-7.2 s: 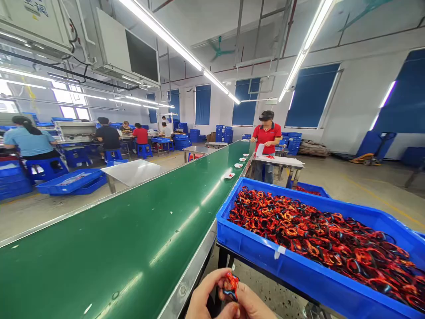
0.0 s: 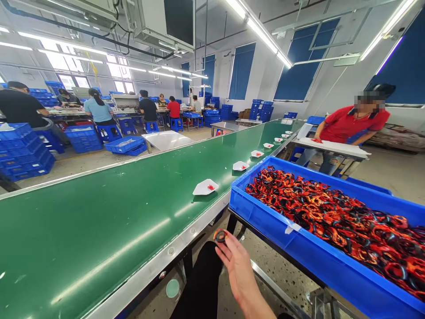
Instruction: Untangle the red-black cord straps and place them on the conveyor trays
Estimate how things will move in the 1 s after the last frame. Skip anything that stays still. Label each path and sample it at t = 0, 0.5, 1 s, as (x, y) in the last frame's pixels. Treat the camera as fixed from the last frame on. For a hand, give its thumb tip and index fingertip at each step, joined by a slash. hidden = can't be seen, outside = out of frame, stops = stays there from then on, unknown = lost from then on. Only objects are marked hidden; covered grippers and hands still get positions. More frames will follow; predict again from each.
red-black cord strap: (220, 237) (198, 190) (187, 196)
right hand: (228, 235)/(223, 230) (200, 191)/(199, 177) (235, 285)/(228, 269)

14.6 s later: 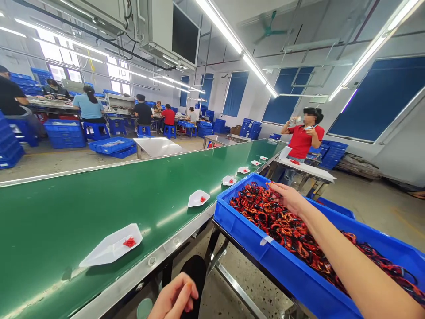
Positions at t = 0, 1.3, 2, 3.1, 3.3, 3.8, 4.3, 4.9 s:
red-black cord strap: hidden (106, 304) hidden outside (119, 300) (110, 296) (71, 263) (71, 263)
left hand: (197, 276)/(200, 294) (127, 299)/(137, 286) (84, 310)/(89, 314) (94, 286)/(135, 281) (89, 294)/(136, 284) (96, 289)/(130, 289) (123, 298)/(137, 300) (175, 302)/outside
right hand: (268, 185)/(266, 186) (156, 277)/(133, 299) (137, 300)/outside outside/(120, 308) (142, 292)/(137, 298) (138, 289)/(134, 295) (120, 252)/(120, 252) (241, 207)/(241, 202)

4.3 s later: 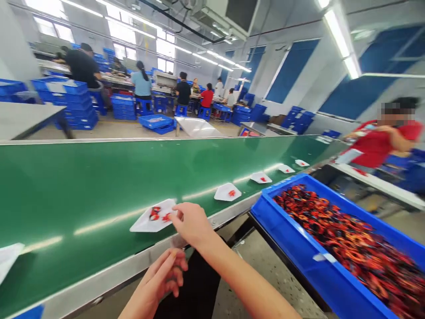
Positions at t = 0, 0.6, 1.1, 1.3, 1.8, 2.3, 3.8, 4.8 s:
red-black cord strap: hidden hidden (323, 200) (234, 246) (212, 250) (225, 242) (148, 222) (148, 222)
red-black cord strap: hidden hidden (313, 204) (229, 253) (205, 249) (208, 250) (185, 247) (213, 235)
left hand: (178, 252)/(186, 257) (217, 273)/(216, 287) (233, 249)/(238, 264) (218, 233)/(232, 238) (205, 234)/(212, 239) (205, 235)/(209, 240) (173, 235)/(190, 233) (176, 236)/(195, 232)
right hand: (174, 214)/(173, 213) (286, 207)/(286, 201) (315, 188)/(306, 191) (231, 236)/(226, 234) (210, 258)/(208, 242) (222, 242)/(219, 246) (192, 246)/(189, 237) (210, 238)/(207, 234)

